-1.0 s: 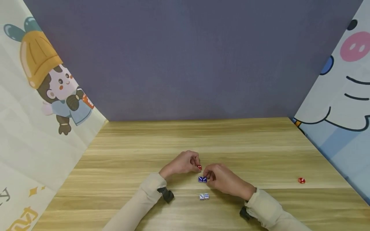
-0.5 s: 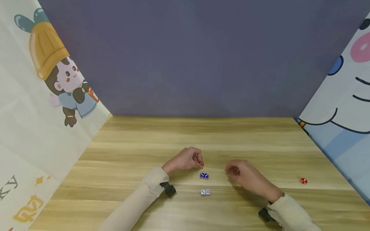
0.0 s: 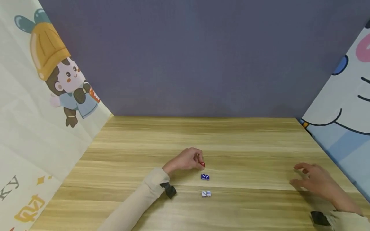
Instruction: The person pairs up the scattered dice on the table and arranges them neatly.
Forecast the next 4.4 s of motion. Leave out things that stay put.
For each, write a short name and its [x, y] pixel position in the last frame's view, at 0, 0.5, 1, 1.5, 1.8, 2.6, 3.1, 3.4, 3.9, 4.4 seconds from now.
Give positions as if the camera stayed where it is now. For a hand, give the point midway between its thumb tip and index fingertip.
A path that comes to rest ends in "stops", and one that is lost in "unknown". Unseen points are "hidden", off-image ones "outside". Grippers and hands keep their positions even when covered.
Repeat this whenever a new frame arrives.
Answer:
red die: hidden hidden hidden [304, 181] [303, 181] [277, 169] [234, 162] [216, 163] [208, 165] [207, 165]

